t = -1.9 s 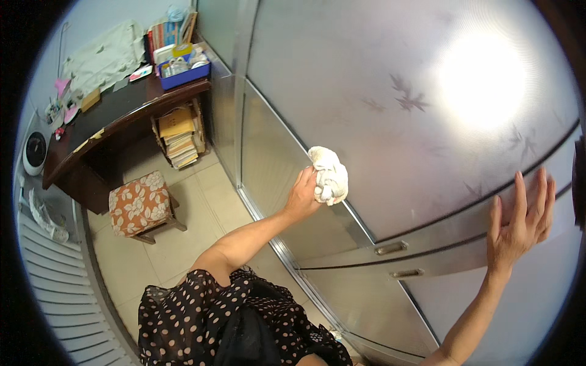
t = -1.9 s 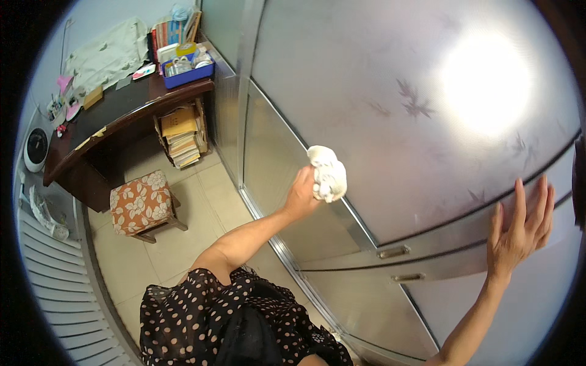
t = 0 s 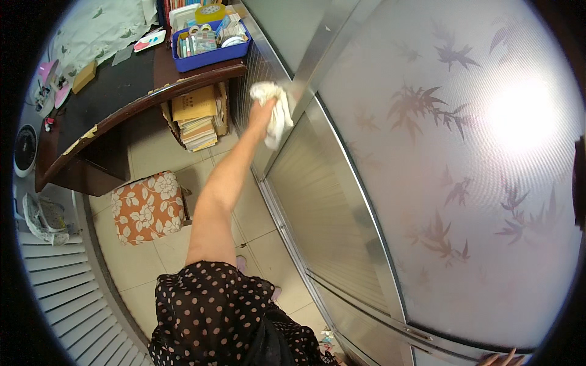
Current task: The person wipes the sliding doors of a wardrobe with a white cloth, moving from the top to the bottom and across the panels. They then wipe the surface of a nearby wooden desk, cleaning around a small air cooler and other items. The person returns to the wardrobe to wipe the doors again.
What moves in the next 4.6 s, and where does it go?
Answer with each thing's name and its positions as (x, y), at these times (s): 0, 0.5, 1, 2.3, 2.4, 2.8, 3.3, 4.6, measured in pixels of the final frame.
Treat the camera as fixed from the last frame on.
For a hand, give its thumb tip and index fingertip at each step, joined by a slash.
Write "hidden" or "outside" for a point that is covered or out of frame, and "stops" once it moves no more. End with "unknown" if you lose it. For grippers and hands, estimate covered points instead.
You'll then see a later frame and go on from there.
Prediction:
white cloth: (276, 110) (289, 105) (281, 115) (332, 176) stops
left hand: (275, 96)/(272, 95) (305, 119)/(280, 99) (295, 131)/(277, 114) (339, 186)/(332, 166) (340, 187)/(333, 167) (340, 188)/(333, 167) (337, 186)/(331, 167) (335, 194)/(328, 166)

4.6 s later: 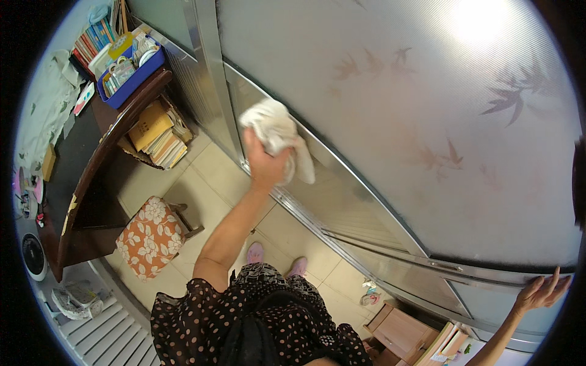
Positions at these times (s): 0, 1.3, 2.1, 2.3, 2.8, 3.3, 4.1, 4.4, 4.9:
white cloth: (277, 133) (298, 141) (399, 243) (365, 272) (330, 284) (379, 272) (340, 248) (316, 233) (296, 231)
left hand: (288, 146)/(267, 122) (319, 162)/(296, 134) (400, 260)/(402, 240) (369, 271)/(358, 250) (319, 280)/(326, 265) (384, 280)/(374, 256) (345, 250)/(333, 234) (323, 239)/(308, 220) (301, 240)/(295, 222)
right hand: (546, 278)/(562, 265) (545, 280)/(561, 267) (543, 258)/(555, 254) (542, 254)/(551, 252) (541, 258)/(549, 261) (542, 258)/(548, 262) (543, 254)/(550, 253) (544, 259)/(551, 256) (539, 264)/(556, 256)

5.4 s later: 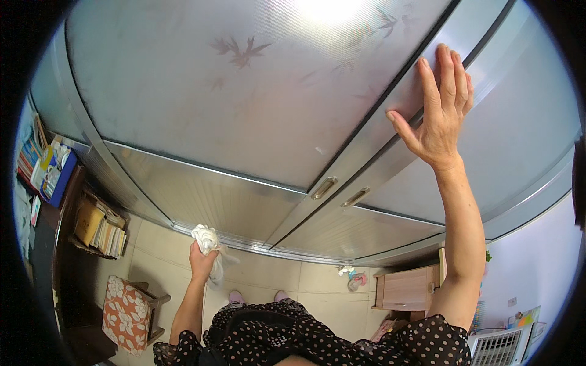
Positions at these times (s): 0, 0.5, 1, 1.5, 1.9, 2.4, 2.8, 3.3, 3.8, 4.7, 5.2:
white cloth: (208, 243) (214, 241) (219, 242) (205, 253) (226, 239) (221, 238) (192, 241) (132, 154) (122, 149) (185, 145) (182, 113)
left hand: (214, 252)/(204, 239) (219, 247)/(210, 236) (226, 250)/(216, 238) (213, 258)/(204, 247) (230, 249)/(222, 236) (227, 248)/(218, 234) (199, 242)/(185, 232) (141, 149)/(123, 146) (118, 138)/(109, 136) (198, 157)/(178, 143) (212, 129)/(185, 114)
right hand: (391, 106)/(419, 59) (392, 110)/(417, 63) (390, 110)/(413, 60) (399, 123)/(412, 62) (399, 117)/(419, 58) (393, 91)/(402, 44) (424, 105)/(426, 78) (425, 96)/(423, 68) (426, 93)/(422, 64) (411, 92)/(410, 62) (404, 93)/(407, 64)

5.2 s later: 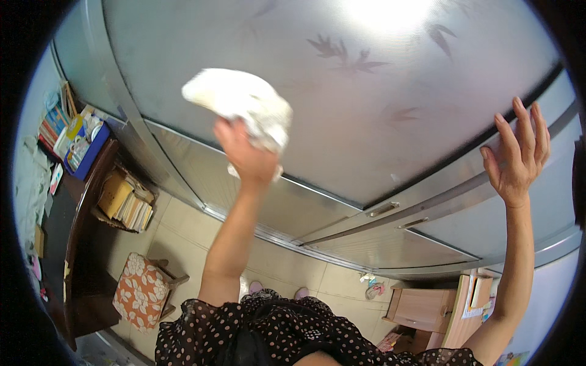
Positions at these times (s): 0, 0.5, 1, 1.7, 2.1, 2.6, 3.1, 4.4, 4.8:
white cloth: (247, 107) (344, 97) (356, 209) (513, 208) (440, 241) (445, 237) (447, 251) (401, 250) (382, 244)
left hand: (280, 131)/(251, 109) (359, 134)/(354, 103) (355, 225)/(357, 201) (368, 224)/(365, 195) (340, 217)/(351, 199) (330, 215)/(343, 196) (419, 225)/(438, 209) (413, 207)/(433, 201) (413, 222)/(433, 219)
right hand: (487, 141)/(498, 115) (488, 141)/(498, 118) (460, 198)/(487, 159) (487, 225)/(506, 222) (440, 252)/(457, 245) (441, 244)/(456, 235) (440, 252)/(454, 253) (399, 253)/(408, 248) (375, 251)/(388, 243)

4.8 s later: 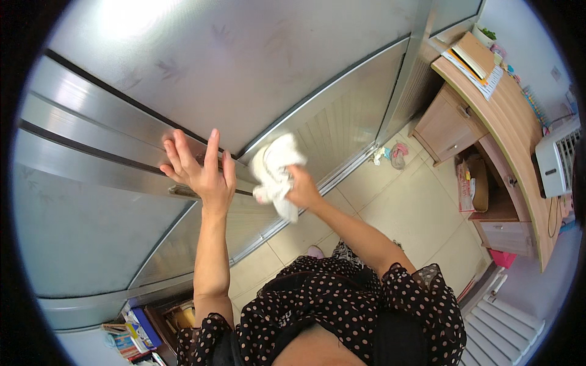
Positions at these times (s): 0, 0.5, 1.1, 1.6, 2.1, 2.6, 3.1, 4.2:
white cloth: (277, 171) (304, 216) (83, 85) (281, 63) (317, 45) outside (398, 14) (400, 130)
left hand: (225, 155)/(222, 133) (308, 237)/(294, 199) (129, 104)/(64, 98) (267, 80)/(294, 60) (303, 55)/(335, 42) outside (385, 22)/(411, 16) (398, 130)/(398, 115)
right hand: (277, 185)/(285, 160) (303, 224)/(305, 206) (395, 252)/(397, 250) (413, 272)/(412, 274) (412, 270)/(411, 270) (407, 265)/(407, 264) (372, 253)/(369, 251) (506, 175)/(507, 174)

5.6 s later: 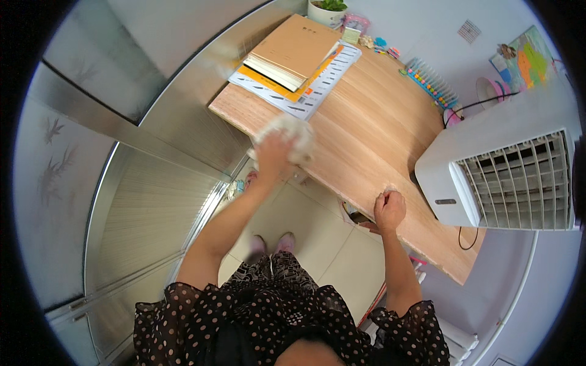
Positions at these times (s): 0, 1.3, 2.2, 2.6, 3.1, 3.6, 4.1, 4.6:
white cloth: (286, 141) (360, 96) (343, 168) (248, 115) (351, 183) (373, 182) (342, 151) (380, 115)
left hand: (293, 159)/(297, 136) (364, 118)/(374, 96) (338, 183)/(357, 173) (253, 141)/(258, 115) (344, 208)/(363, 194) (376, 207)/(387, 187) (349, 169)/(355, 148) (384, 131)/(393, 113)
right hand: (383, 195)/(387, 197) (380, 200)/(384, 201) (382, 200)/(387, 202) (384, 197)/(388, 199) (381, 196)/(385, 198) (427, 240)/(429, 238) (437, 239)/(438, 239) (438, 243)/(439, 246)

